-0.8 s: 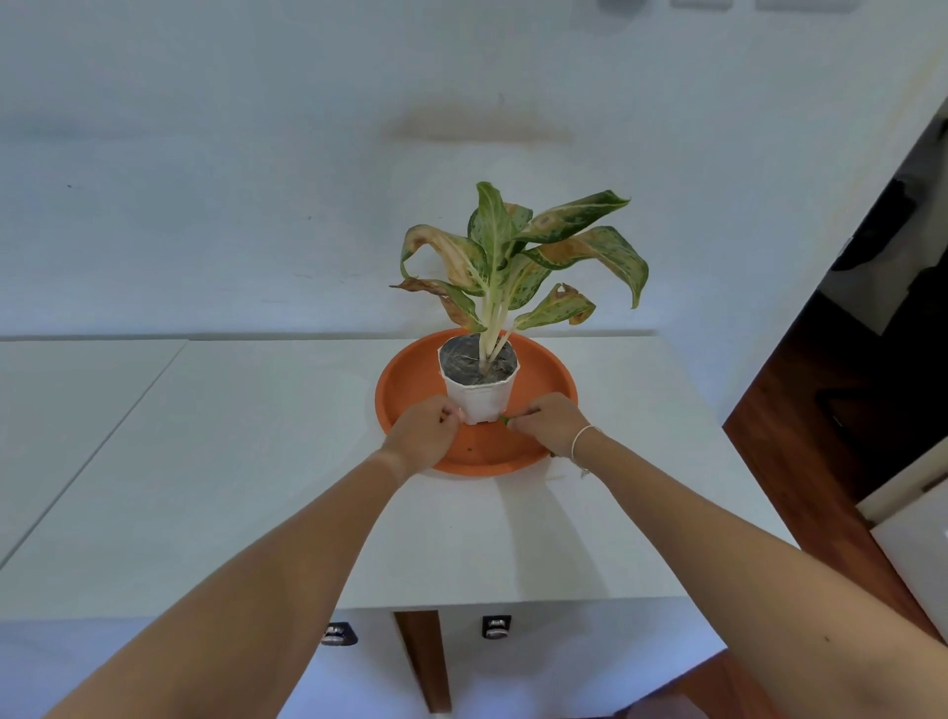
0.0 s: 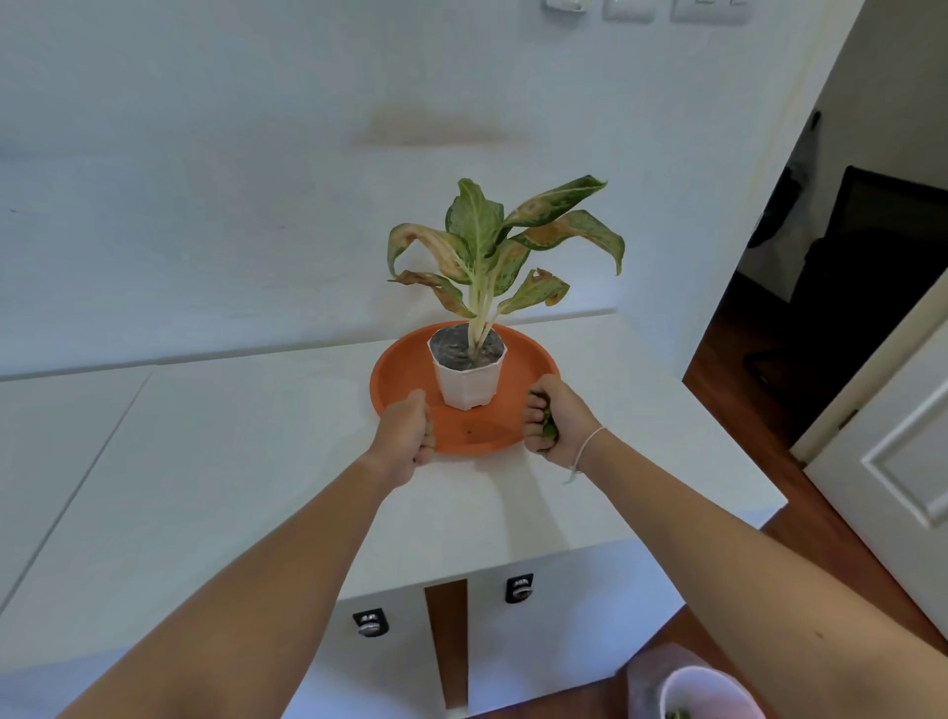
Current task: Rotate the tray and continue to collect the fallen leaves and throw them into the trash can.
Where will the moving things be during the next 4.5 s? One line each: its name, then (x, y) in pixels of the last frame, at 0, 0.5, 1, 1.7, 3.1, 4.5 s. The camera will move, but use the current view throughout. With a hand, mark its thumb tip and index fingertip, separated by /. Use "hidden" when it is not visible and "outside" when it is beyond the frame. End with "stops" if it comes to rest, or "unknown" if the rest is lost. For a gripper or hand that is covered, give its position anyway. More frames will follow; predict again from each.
bunch of dark green leaves: (548, 421) (522, 420) (514, 426) hidden hidden (601, 451)
small bunch of green leaf scraps: hidden (404, 433) (384, 445) (388, 451) (380, 464) (482, 444)
left hand: (422, 403)/(417, 414) (396, 405)/(408, 419) (377, 426)/(379, 430) (380, 427)/(384, 432) (372, 433)/(381, 444) (480, 420)/(477, 430)
right hand: (530, 397)/(548, 406) (506, 403)/(489, 404) (468, 392)/(485, 406) (465, 432)/(469, 430) (467, 427)/(481, 433) (563, 409)/(569, 420)

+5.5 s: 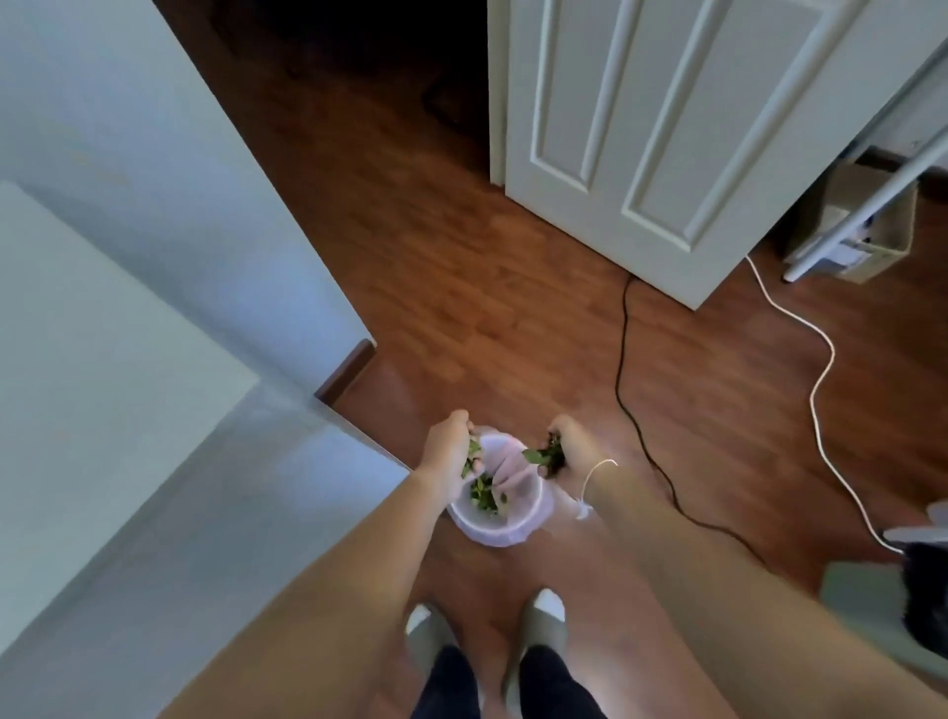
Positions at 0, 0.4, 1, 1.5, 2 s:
bunch of dark green leaves: (550, 455) (521, 493) (492, 492) stops
small bunch of green leaf scraps: (471, 452) (485, 478) stops
left hand: (464, 419)/(472, 431) (478, 460)/(486, 466) (470, 449)/(471, 457) (468, 454)/(471, 462) (468, 457)/(473, 466)
right hand: (551, 436)/(555, 443) (518, 478)/(512, 477) (507, 476)/(502, 474) (501, 479)/(495, 480) (504, 485)/(499, 483)

